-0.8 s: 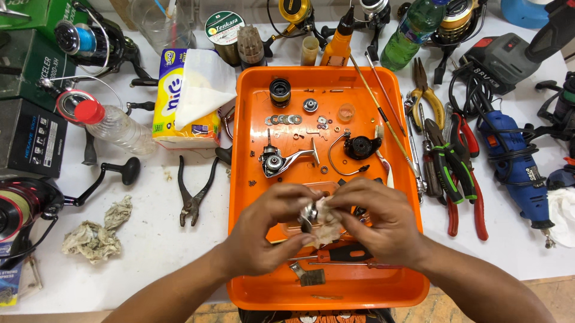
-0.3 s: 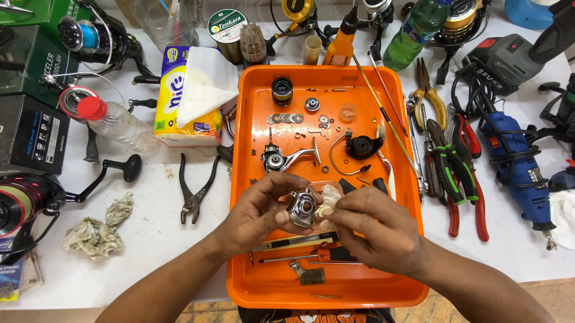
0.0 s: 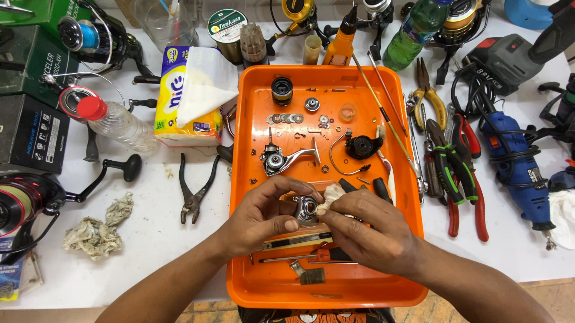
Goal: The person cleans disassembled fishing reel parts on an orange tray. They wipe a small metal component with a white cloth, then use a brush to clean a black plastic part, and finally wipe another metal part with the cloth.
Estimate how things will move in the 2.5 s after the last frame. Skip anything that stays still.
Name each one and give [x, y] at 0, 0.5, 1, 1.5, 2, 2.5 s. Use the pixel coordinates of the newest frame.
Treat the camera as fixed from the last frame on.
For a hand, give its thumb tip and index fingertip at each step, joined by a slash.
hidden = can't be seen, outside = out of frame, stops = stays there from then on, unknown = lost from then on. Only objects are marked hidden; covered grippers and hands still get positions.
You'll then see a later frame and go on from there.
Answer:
crumpled white wiping cloth: [331, 198] [327, 199] [338, 194] [338, 215] [334, 229] [328, 236]
left hand: [298, 223]/[308, 195] [299, 223]/[307, 194] [293, 212]/[313, 190] [281, 212]/[311, 182] [287, 224]/[312, 197] [302, 230]/[311, 201]
right hand: [329, 219]/[321, 212] [326, 223]/[316, 213] [331, 224]/[321, 213] [352, 203]/[353, 193] [343, 215]/[339, 203] [321, 231]/[315, 207]

